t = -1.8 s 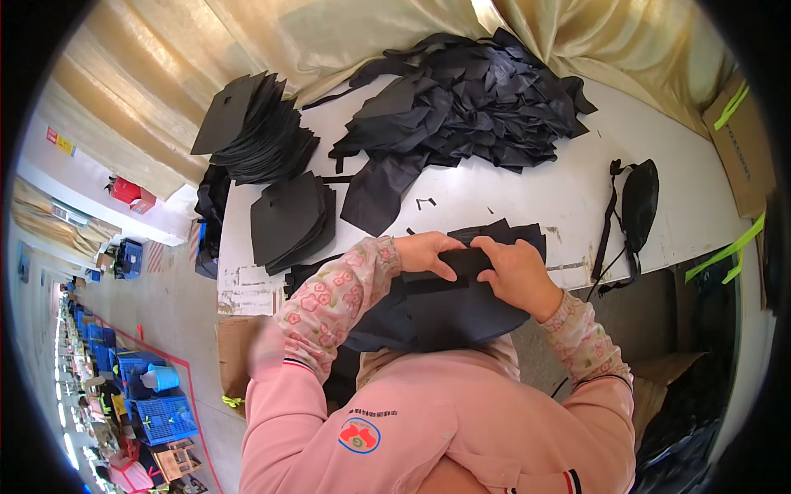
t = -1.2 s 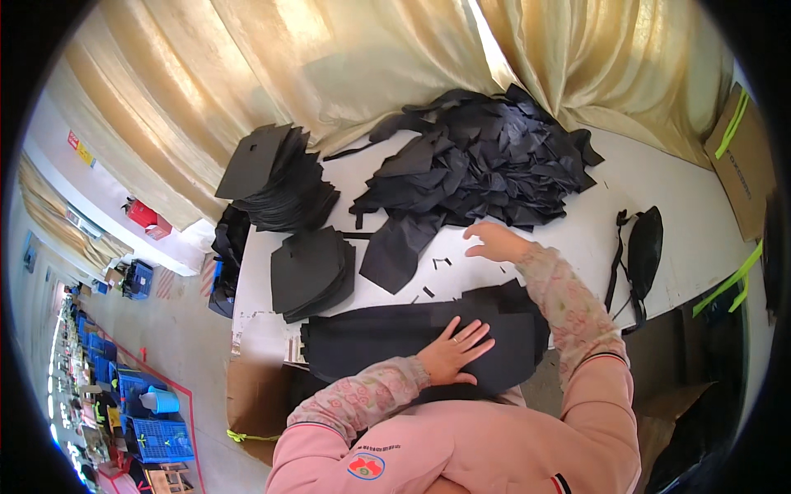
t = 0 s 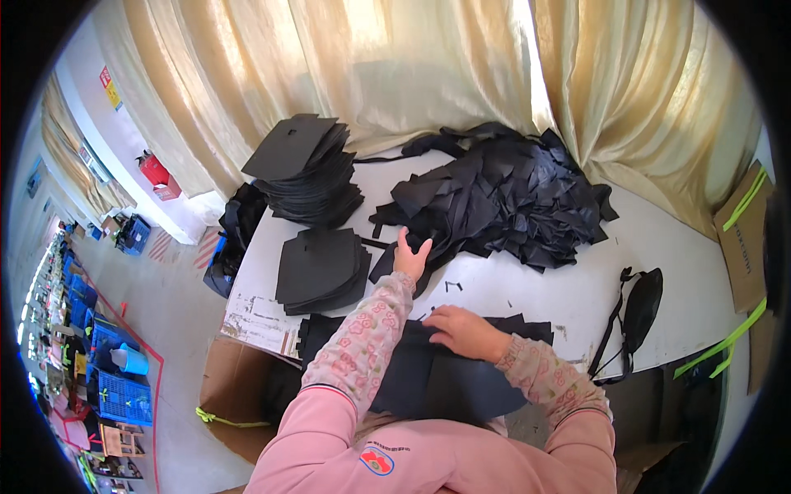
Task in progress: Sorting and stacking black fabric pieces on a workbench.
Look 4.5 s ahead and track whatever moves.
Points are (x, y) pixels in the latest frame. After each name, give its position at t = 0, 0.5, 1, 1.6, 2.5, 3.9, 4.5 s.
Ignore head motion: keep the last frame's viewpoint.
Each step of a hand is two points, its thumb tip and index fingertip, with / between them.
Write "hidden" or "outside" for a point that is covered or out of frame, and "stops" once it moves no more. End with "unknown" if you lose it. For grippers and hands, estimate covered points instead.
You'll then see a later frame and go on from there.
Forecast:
long black fabric piece with strap: (430, 235) (472, 271) (468, 271) (461, 282) (411, 399) (398, 368) (402, 362)
stiff black panel with slot: (315, 266) (315, 266) (315, 266) (315, 266) (315, 266) (315, 266) (341, 241)
left hand: (428, 244)/(407, 236) (461, 289)/(468, 281) (437, 305)/(448, 305) (460, 258)/(464, 234) (275, 346)/(275, 344) (349, 275)/(336, 253) (323, 278)/(324, 258)
right hand: (435, 342)/(429, 327) (502, 275)/(497, 263) (506, 247)/(502, 238) (495, 280)/(511, 271) (541, 415)/(538, 400) (439, 353)/(435, 350) (444, 337)/(448, 334)

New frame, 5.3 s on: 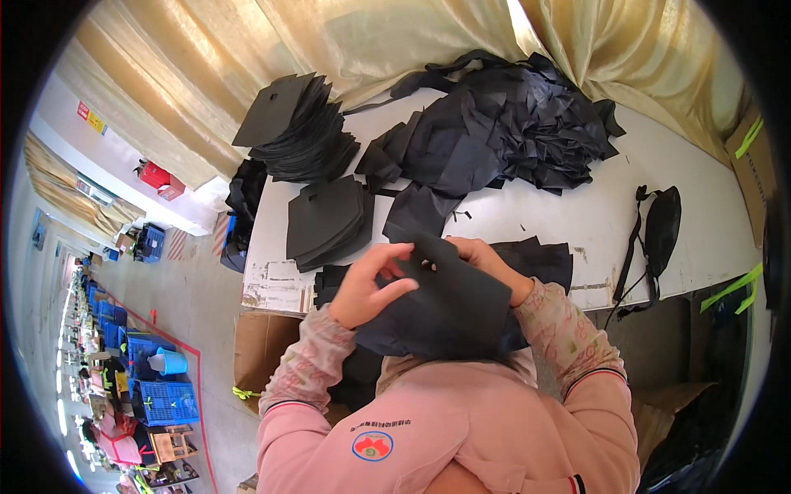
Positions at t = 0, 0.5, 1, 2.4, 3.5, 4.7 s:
long black fabric piece with strap: (398, 324) (394, 310) (420, 309) (420, 309) (420, 309) hidden
stiff black panel with slot: (451, 296) (468, 299) (499, 305) (504, 296) stops
long black fabric piece with strap: (418, 212) (418, 212) (418, 212) (424, 204) (356, 146) (425, 306)
left hand: (413, 287)/(413, 252) (348, 264)/(340, 252) (358, 268)/(350, 247) (427, 232)/(422, 229) (440, 230)/(444, 179) (316, 283)/(321, 272)
right hand: (444, 262)/(435, 263) (475, 281)/(462, 263) (516, 287)/(511, 255) (514, 275)/(515, 247) (452, 217)/(456, 207) (550, 381)/(544, 371)

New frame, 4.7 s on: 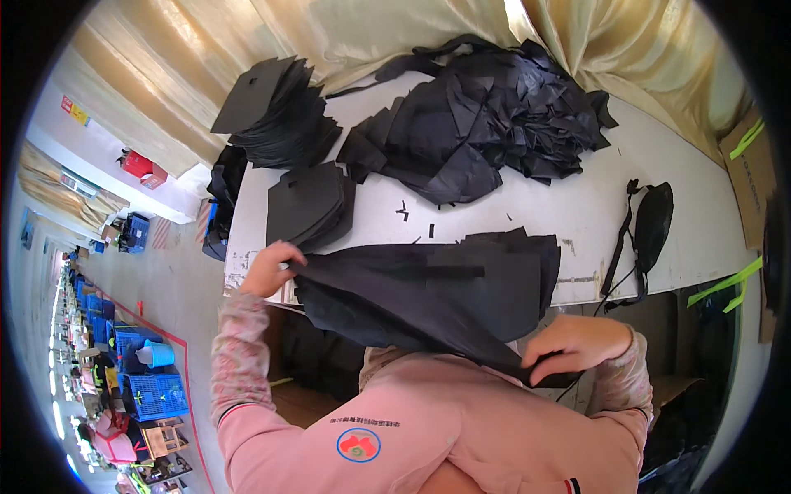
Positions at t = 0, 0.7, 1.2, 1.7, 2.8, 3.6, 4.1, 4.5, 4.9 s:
long black fabric piece with strap: (405, 303) (411, 298) (399, 297) (374, 305) (380, 302) (393, 298) (372, 317) (487, 319) (379, 298)
stiff black panel with slot: (303, 204) (303, 204) (303, 204) (303, 204) (305, 206) (332, 189) (431, 269) (412, 278) (467, 297)
left hand: (296, 274)/(300, 263) (325, 290)/(314, 285) (308, 261)/(305, 257) (326, 215)/(303, 193) (319, 236)/(311, 230) (292, 240)/(289, 217) (382, 303)/(391, 268) (396, 264)/(399, 251) (245, 259)/(247, 257)
right hand: (536, 382)/(529, 372) (490, 308)/(482, 275) (486, 320)/(470, 276) (430, 277)/(426, 271) (422, 283)/(423, 282) (423, 228)/(429, 225) (424, 242)/(422, 236) (428, 270)/(413, 262) (489, 275)/(478, 250)

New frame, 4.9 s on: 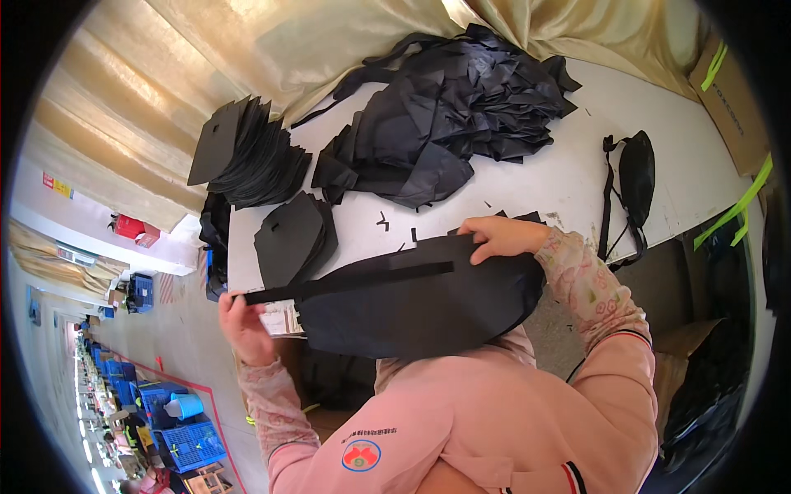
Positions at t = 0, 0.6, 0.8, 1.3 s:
long black fabric piece with strap: (368, 311) (395, 324) stops
left hand: (239, 300)/(241, 298) (443, 281)/(450, 257) (452, 285)/(467, 265) (458, 284)/(476, 259)
right hand: (475, 266)/(460, 244) (483, 277)/(471, 242) (486, 278)/(476, 244) (489, 274)/(485, 247)

